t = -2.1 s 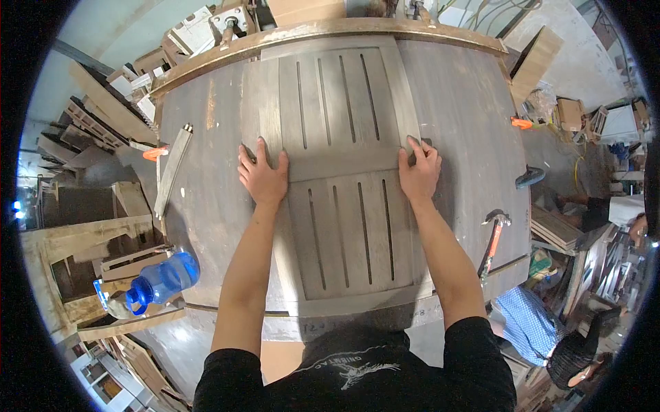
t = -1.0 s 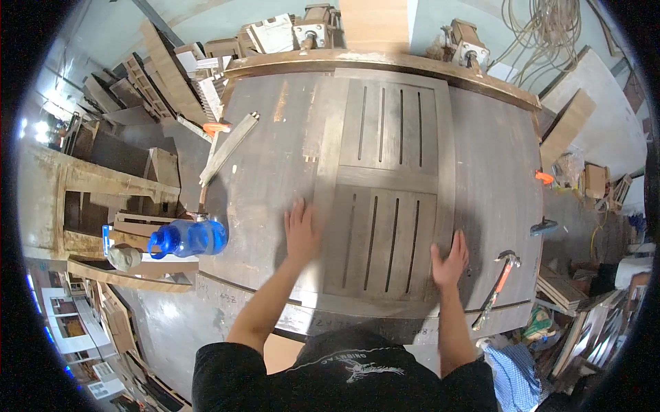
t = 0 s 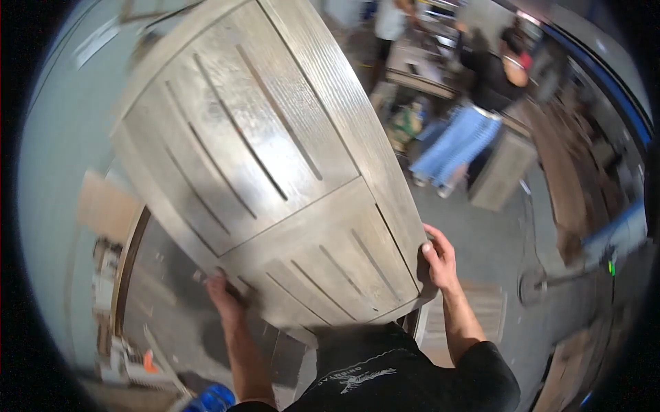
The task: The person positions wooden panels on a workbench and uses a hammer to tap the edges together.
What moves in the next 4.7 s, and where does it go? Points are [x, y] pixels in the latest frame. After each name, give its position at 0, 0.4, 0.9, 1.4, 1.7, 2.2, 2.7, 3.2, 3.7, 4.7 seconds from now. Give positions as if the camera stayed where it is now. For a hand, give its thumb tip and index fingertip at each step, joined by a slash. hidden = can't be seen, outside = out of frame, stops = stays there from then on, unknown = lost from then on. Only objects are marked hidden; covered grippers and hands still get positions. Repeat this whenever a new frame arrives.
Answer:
gray slotted wooden door panel: [284, 214] [461, 231] [515, 247] [520, 264] [515, 275] [483, 317] [474, 316] [474, 305] stops
left hand: [220, 273]/[227, 265] [385, 182]/[392, 178] [513, 185]/[505, 180] [528, 221]/[529, 207] [529, 226]/[529, 217] [461, 277]/[452, 276] [454, 284]/[448, 281] [436, 286]/[433, 275] [379, 285]/[379, 287] [364, 245]/[361, 246]
right hand: [424, 243]/[426, 226] [545, 265]/[547, 246] [568, 295]/[570, 290] [558, 310]/[558, 308] [542, 322]/[541, 323] [445, 361]/[439, 363] [442, 349]/[435, 351] [412, 346]/[407, 353] [422, 295]/[418, 297] [343, 184]/[343, 188]

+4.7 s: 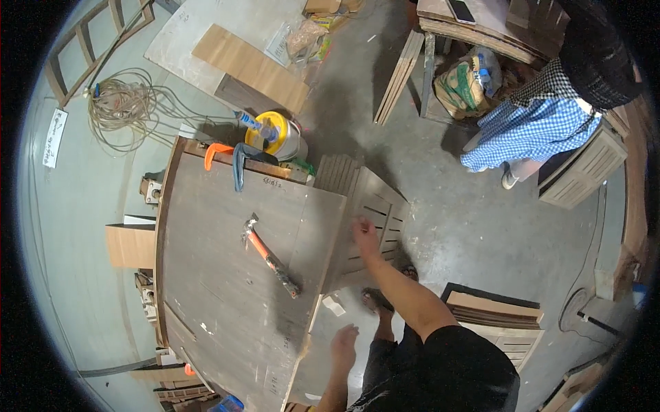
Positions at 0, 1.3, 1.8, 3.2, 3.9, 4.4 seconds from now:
gray slotted wooden door panel: [379, 225] [401, 270] [235, 255] [233, 286] [242, 290] [240, 291]
left hand: [353, 332]/[353, 326] [248, 396]/[242, 375] [241, 384]/[235, 370] [247, 362]/[235, 360] [199, 320]/[190, 325] [198, 321]/[190, 324]
right hand: [351, 222]/[356, 220] [394, 326]/[370, 311] [272, 301]/[276, 278] [233, 290]/[223, 280] [203, 269]/[198, 259] [202, 268]/[196, 261]

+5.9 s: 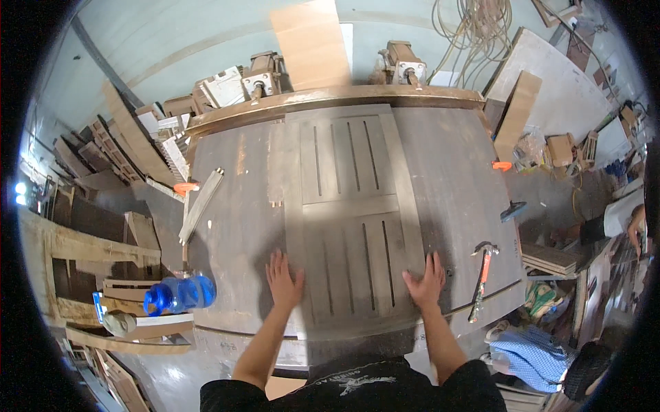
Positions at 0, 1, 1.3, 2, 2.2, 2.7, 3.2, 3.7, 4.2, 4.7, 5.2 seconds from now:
gray slotted wooden door panel: [350, 207] [379, 282] [377, 278] [337, 280] [330, 293] [338, 302] [338, 302] [338, 303] [353, 293] [345, 246] [343, 221]
claw hammer with orange handle: [484, 275] [484, 275] [484, 275] [510, 241] [436, 296] [425, 307] [452, 244] [555, 242] [490, 235] [463, 282] [471, 281]
left hand: [302, 271]/[284, 253] [381, 316]/[378, 270] [297, 300]/[307, 267] [305, 263]/[277, 248] [319, 280]/[293, 268] [331, 290]/[307, 280] [325, 290]/[301, 277] [321, 290]/[299, 282] [319, 286]/[288, 274] [200, 320]/[178, 313] [197, 253]/[178, 243]
right hand: [406, 274]/[429, 255] [325, 394]/[330, 344] [415, 296]/[431, 279] [505, 284]/[519, 242] [471, 334]/[467, 287] [463, 356]/[456, 314] [483, 338]/[480, 286] [539, 362]/[594, 297] [490, 312]/[505, 278] [468, 306]/[478, 293] [338, 310]/[345, 294]

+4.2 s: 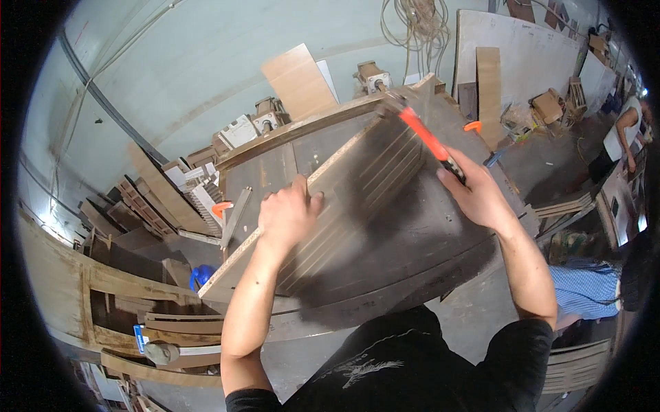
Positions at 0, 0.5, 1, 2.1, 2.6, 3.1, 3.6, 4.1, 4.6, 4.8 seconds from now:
gray slotted wooden door panel: [345, 201] [343, 191] [340, 179] [354, 179] [353, 189] [354, 184] [355, 192] stops
claw hammer with orange handle: [425, 136] [471, 228] [479, 227] stops
left hand: [320, 197]/[300, 193] [239, 250]/[222, 254] [239, 208]/[225, 212] [343, 267]/[323, 258] [346, 280]/[326, 267] [336, 278]/[322, 267] [317, 199]/[300, 192] [315, 189]/[300, 183] stops
right hand: [443, 179]/[441, 150] [479, 245]/[484, 230] [362, 273]/[368, 264] [415, 214]/[426, 198] [417, 226]/[421, 211] [417, 221]/[417, 202] [395, 167]/[403, 155] [388, 168]/[390, 157] stops

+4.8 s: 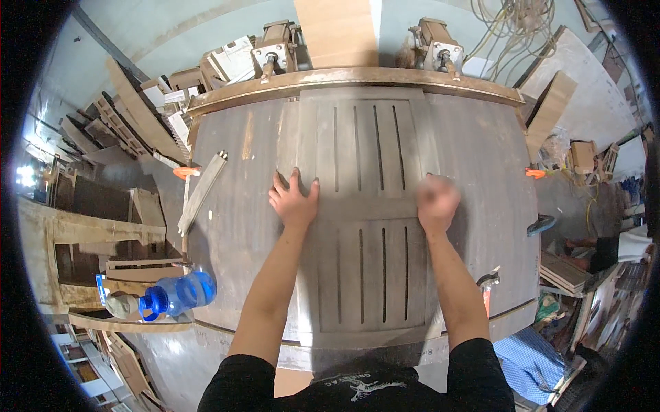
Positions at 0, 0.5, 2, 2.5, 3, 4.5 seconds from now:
gray slotted wooden door panel: [367, 208] [366, 208] [364, 200] [408, 260] [280, 279] [339, 256]
left hand: [315, 183]/[295, 169] [313, 183]/[293, 169] [311, 308]/[300, 294] [365, 350]/[353, 329] [213, 372]/[214, 345] [269, 330]/[281, 325]
right hand: [423, 186]/[428, 178] [426, 186]/[430, 177] [428, 293]/[449, 280] [514, 382]/[504, 361] [347, 324]/[358, 300] [415, 322]/[425, 307]

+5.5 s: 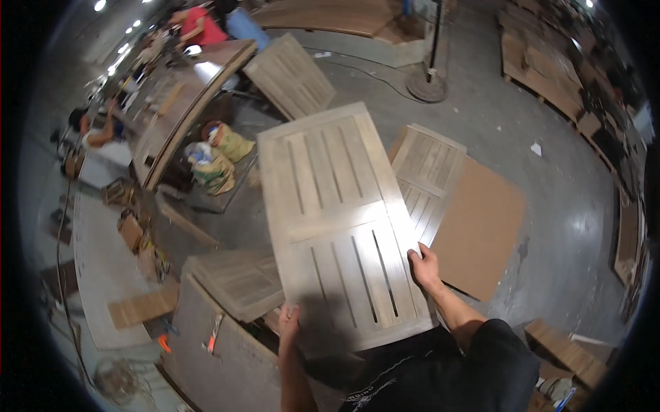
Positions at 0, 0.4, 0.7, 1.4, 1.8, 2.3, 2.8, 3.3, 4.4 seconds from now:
gray slotted wooden door panel: [336, 220] [414, 192] [421, 178] [413, 173] [413, 173] [413, 173] hidden hidden hidden
gray slotted wooden door panel: [247, 281] [247, 281] [247, 281] [247, 281] [247, 281] [247, 281] [253, 261] [261, 265] [196, 281]
left hand: [295, 304]/[296, 297] [353, 218]/[351, 221] [369, 195]/[364, 195] [374, 259]/[372, 260] [287, 281]/[280, 278] [226, 309]/[215, 320] [217, 314]/[212, 327] [217, 316]/[210, 328] [194, 369]/[190, 364]
right hand: [412, 251]/[414, 243] [449, 237]/[446, 242] [451, 219]/[450, 222] [415, 264]/[415, 266] [407, 219]/[407, 220] [319, 258]/[319, 258] [230, 259]/[236, 261] [242, 264]/[244, 260] [246, 278]/[247, 293]

